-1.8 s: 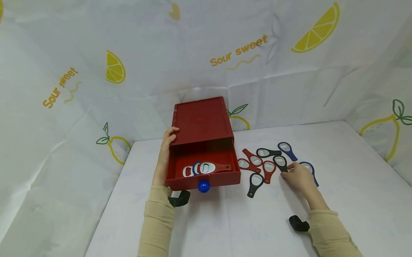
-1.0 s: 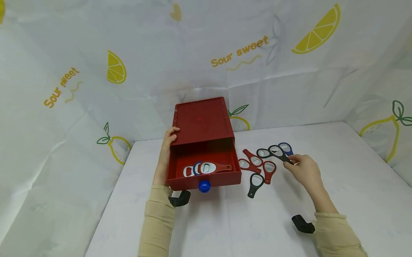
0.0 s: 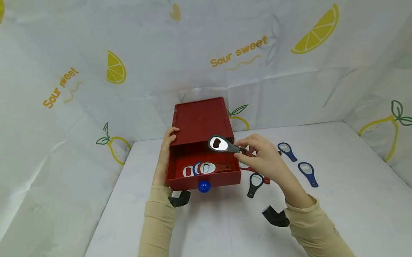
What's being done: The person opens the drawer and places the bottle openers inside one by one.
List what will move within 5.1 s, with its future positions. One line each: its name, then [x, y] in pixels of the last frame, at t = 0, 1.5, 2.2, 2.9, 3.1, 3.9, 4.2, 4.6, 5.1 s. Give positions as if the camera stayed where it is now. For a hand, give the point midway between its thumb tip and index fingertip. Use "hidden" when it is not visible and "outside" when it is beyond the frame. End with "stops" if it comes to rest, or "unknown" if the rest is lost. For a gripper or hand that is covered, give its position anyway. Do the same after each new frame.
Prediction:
black bottle opener: [226, 146] [212, 171] [212, 171] [212, 171] [212, 171] [212, 171] hidden hidden hidden
red top drawer with blue knob: [203, 168] [203, 168] [203, 168] [203, 168] [203, 167] [203, 158] [202, 154] [203, 149] [202, 148]
right hand: [241, 152] [229, 161] [220, 181] [209, 191] [209, 190] [208, 172] [207, 162] [206, 154] [206, 153]

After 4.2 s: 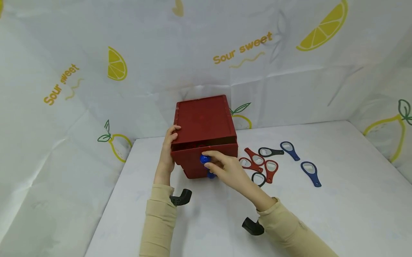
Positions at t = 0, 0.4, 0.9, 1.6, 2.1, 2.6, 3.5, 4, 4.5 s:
red middle drawer with blue knob: [198, 166] [198, 166] [198, 166] [198, 166] [204, 162] [205, 162] [208, 169] [208, 172] [210, 175]
right hand: [209, 161] [209, 153] [208, 152] [214, 157] [211, 166] [211, 167] [211, 182] [212, 188] [214, 195]

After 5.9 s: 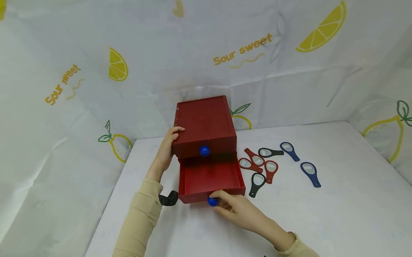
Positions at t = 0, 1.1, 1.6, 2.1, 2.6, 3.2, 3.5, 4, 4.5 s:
black bottle opener: [257, 183] [257, 184] [265, 183] [268, 183] [267, 175] [246, 166] [227, 169] [209, 179] [202, 185]
right hand: [216, 207] [252, 202] [271, 200] [281, 193] [282, 182] [263, 174] [243, 174] [222, 179] [214, 183]

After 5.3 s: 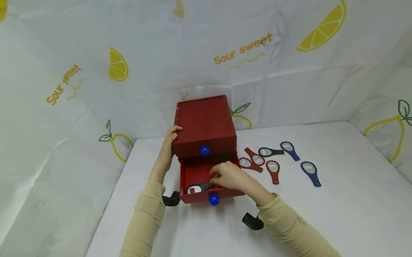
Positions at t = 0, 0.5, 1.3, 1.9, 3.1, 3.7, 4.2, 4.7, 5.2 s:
red bottle opener: [274, 171] [274, 171] [274, 171] [274, 171] [277, 171] [274, 165] [249, 165] [216, 168] [205, 174]
right hand: [214, 181] [214, 172] [261, 160] [279, 175] [292, 182] [290, 177] [269, 176] [235, 173] [218, 174]

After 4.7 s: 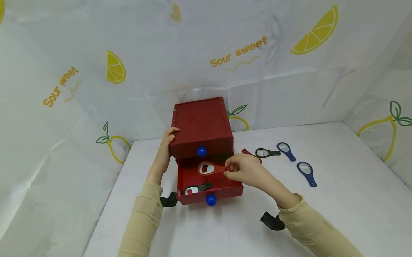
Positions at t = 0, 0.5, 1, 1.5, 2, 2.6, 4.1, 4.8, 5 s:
red bottle opener: [213, 168] [202, 174] [197, 179] stops
right hand: [231, 173] [215, 175] [210, 176] [211, 177] [211, 172] [239, 156] [260, 170] [264, 171] [265, 169]

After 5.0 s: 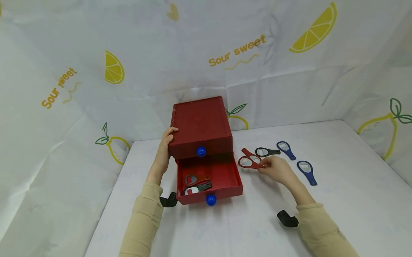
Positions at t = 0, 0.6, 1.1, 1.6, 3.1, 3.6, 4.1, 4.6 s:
red bottle opener: [250, 163] [252, 160] [236, 165] [222, 168] [218, 175] stops
right hand: [265, 169] [269, 167] [255, 171] [239, 171] [229, 174] [230, 172] [233, 180] [225, 200]

